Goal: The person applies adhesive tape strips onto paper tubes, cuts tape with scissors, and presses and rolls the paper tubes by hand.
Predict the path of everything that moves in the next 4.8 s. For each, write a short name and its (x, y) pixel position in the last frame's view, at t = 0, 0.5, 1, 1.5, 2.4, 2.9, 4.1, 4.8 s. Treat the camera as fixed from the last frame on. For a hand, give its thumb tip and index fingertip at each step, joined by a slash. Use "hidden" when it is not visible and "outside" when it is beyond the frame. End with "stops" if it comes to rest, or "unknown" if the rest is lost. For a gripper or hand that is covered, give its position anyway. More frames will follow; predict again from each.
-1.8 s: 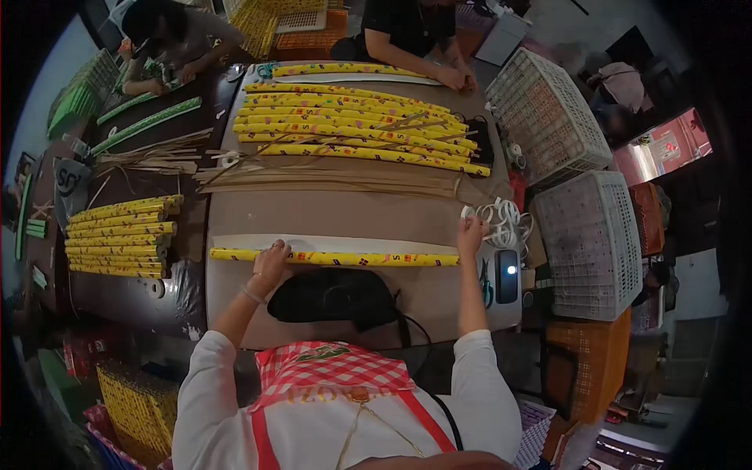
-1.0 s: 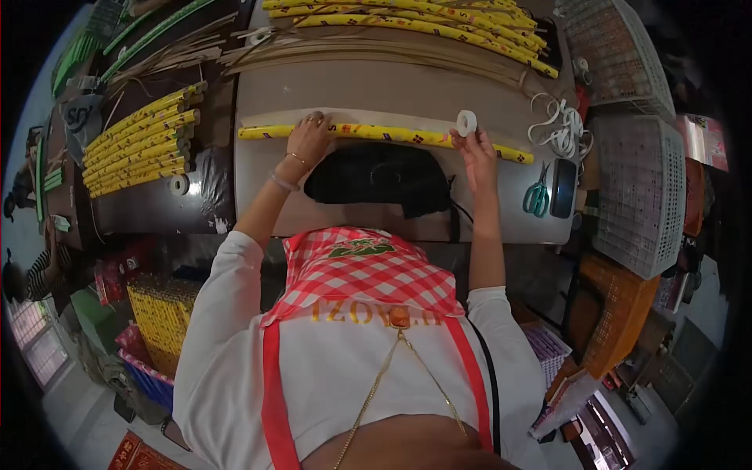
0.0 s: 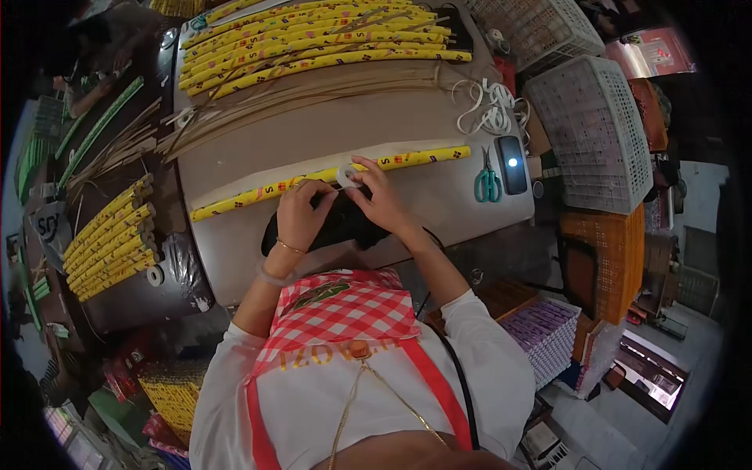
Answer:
white tape roll: (348, 175) (334, 162) (353, 174) (371, 180) (322, 208) (258, 172) (247, 173) (245, 173)
tangle of white tape strips: (491, 109) (491, 109) (510, 114) (530, 120) hidden hidden hidden hidden
left hand: (333, 195)/(327, 191) (313, 159)/(322, 158) (332, 171)/(336, 169) (351, 176)/(353, 177) (254, 224)/(255, 222) (198, 202)/(195, 203) stops
right hand: (350, 191)/(354, 178) (365, 168)/(370, 143) (516, 121)/(521, 117) (550, 133)/(554, 131) (313, 211)/(313, 212) (245, 180)/(261, 177) (231, 177)/(256, 175) (230, 177)/(255, 175)

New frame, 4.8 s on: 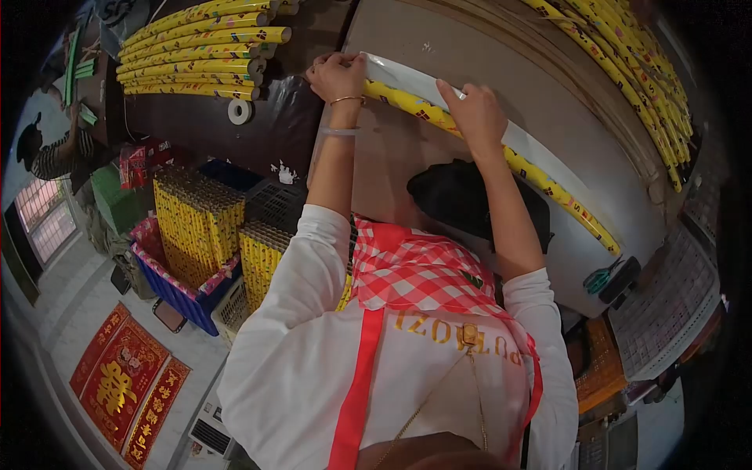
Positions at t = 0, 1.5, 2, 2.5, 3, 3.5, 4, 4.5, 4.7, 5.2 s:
white tape roll: (458, 93) (503, 120) (498, 119) (497, 116) (498, 115) (497, 114) (498, 115) (498, 114) (495, 114) (510, 129)
left hand: (361, 58)/(353, 59) (362, 56)/(351, 56) (362, 56)/(352, 55) (361, 57)/(338, 52) (351, 59)/(344, 55) (437, 81)/(435, 79) (379, 59)/(365, 54) (409, 56)/(408, 48) (478, 99)/(470, 92) (478, 104)/(468, 91)
right hand: (442, 84)/(464, 100) (496, 118)/(508, 119) (495, 117)/(507, 121) (494, 118)/(504, 119) (493, 117)/(506, 118) (492, 117)/(505, 117) (493, 117)/(504, 119) (492, 118)/(503, 120) (490, 119)/(504, 119) (499, 131)/(518, 136)

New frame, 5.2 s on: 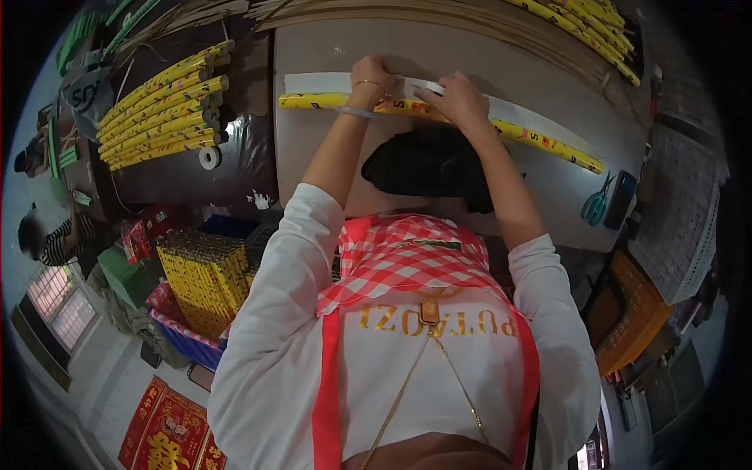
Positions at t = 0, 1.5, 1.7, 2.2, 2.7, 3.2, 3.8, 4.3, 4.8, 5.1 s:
white tape roll: (432, 88) (532, 118) (532, 117) (530, 115) (528, 113) (522, 110) (522, 107) (525, 107) stops
left hand: (400, 80)/(388, 73) (398, 81)/(386, 75) (398, 82)/(386, 76) (399, 82)/(386, 76) (409, 70)/(414, 65) (510, 102)/(511, 94) (455, 77)/(450, 80) (436, 85)/(428, 73) (370, 80)/(363, 71) (361, 44)/(356, 42)
right hand: (421, 93)/(444, 92) (526, 113)/(539, 117) (525, 112)/(538, 117) (524, 111)/(537, 117) (523, 110)/(535, 114) (530, 116)/(535, 113) (522, 111)/(532, 111) (524, 109)/(535, 114) (523, 108)/(538, 113) (529, 105)/(539, 116)

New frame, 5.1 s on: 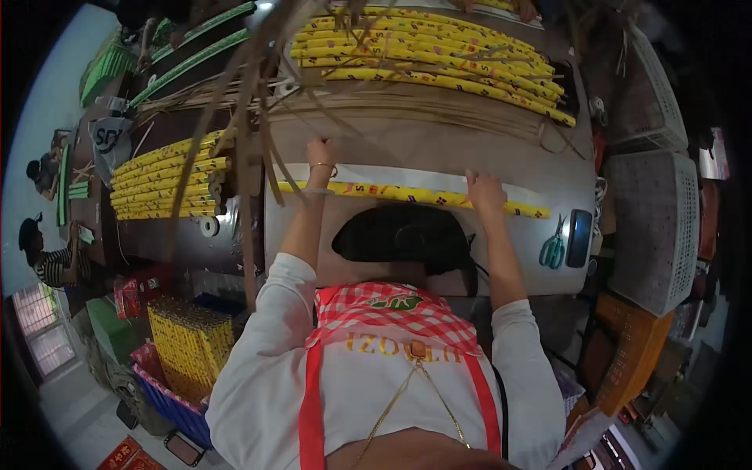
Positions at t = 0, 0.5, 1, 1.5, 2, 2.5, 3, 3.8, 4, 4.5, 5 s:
bundle of brown paper strips: (259, 100) (408, 112) (403, 115) (408, 116) (417, 112) (414, 111) (393, 115) (411, 114) stops
left hand: (333, 139)/(329, 138) (381, 172)/(378, 177) (457, 134)/(464, 95) (387, 107)/(389, 97) (375, 113)/(385, 101) (352, 112)/(340, 103) (298, 88)/(299, 69) (355, 116)/(352, 109) (356, 121)/(353, 111) (444, 169)/(443, 167) (460, 179)/(451, 175)
right hand: (467, 173)/(479, 181) (466, 118)/(468, 94) (475, 130)/(469, 109) (467, 125)/(465, 110) (469, 124)/(465, 111) (469, 124)/(465, 110) (468, 124)/(466, 111) (474, 124)/(469, 116) (482, 128)/(476, 118) (495, 193)/(501, 182) (481, 193)/(482, 183)

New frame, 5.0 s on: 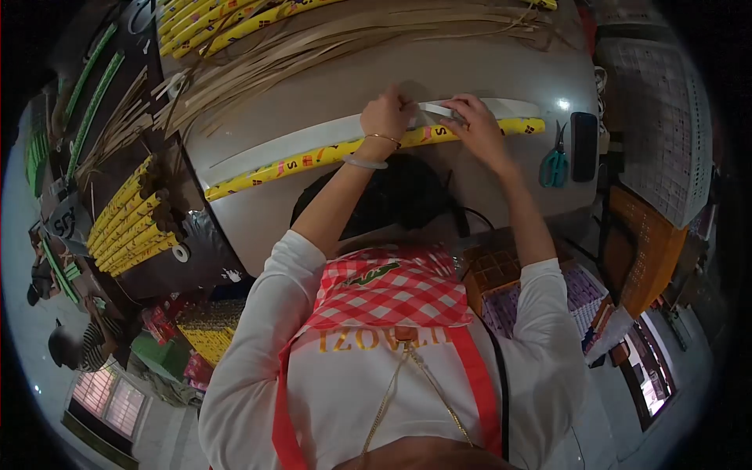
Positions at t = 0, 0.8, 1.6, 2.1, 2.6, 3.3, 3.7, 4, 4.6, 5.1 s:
white tape roll: (437, 110) (513, 107) (513, 106) (511, 104) (508, 103) (494, 98) (497, 96) (499, 98) (498, 101) (546, 110)
left hand: (414, 106)/(401, 103) (413, 107)/(400, 106) (413, 108)/(403, 107) (414, 108)/(404, 106) (414, 106)/(401, 107) (419, 107)/(453, 106) (424, 111)/(454, 105) (428, 128)/(444, 114) (462, 114)/(481, 102) (463, 110)/(486, 101)
right hand: (444, 123)/(444, 108) (499, 105)/(510, 104) (500, 104)/(518, 103) (499, 100)/(517, 100) (498, 99)/(515, 99) (496, 104)/(505, 99) (495, 102)/(507, 98) (495, 101)/(507, 90) (498, 102)/(512, 96) (541, 110)/(553, 109)

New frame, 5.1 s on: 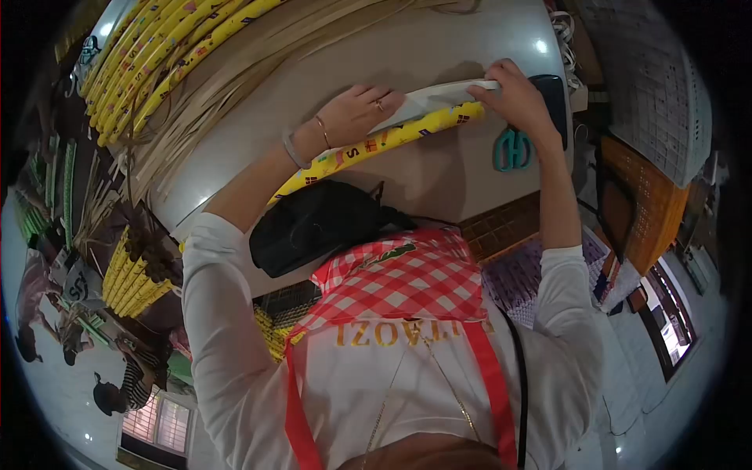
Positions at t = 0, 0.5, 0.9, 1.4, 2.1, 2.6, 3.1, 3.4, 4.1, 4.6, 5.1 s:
teal-handled scissors: (511, 146) (511, 146) (511, 146) (511, 146) (511, 146) (511, 138) (501, 150) (517, 155) (503, 116) (490, 110) (488, 111)
left hand: (376, 116)/(402, 97) (382, 106)/(388, 104) (384, 109)/(394, 103) (386, 114)/(423, 100) (377, 111)/(436, 98) (371, 109)/(443, 94) (369, 111)/(448, 93) stops
right hand: (476, 89)/(493, 82) (481, 86)/(495, 78) (478, 83)/(494, 75) (477, 83)/(493, 75) (474, 84)/(491, 77) (507, 138)/(524, 122) (503, 172)/(513, 157) (510, 168)/(523, 155) (502, 132)/(517, 119) (491, 125)/(507, 115) (486, 126)/(504, 115)

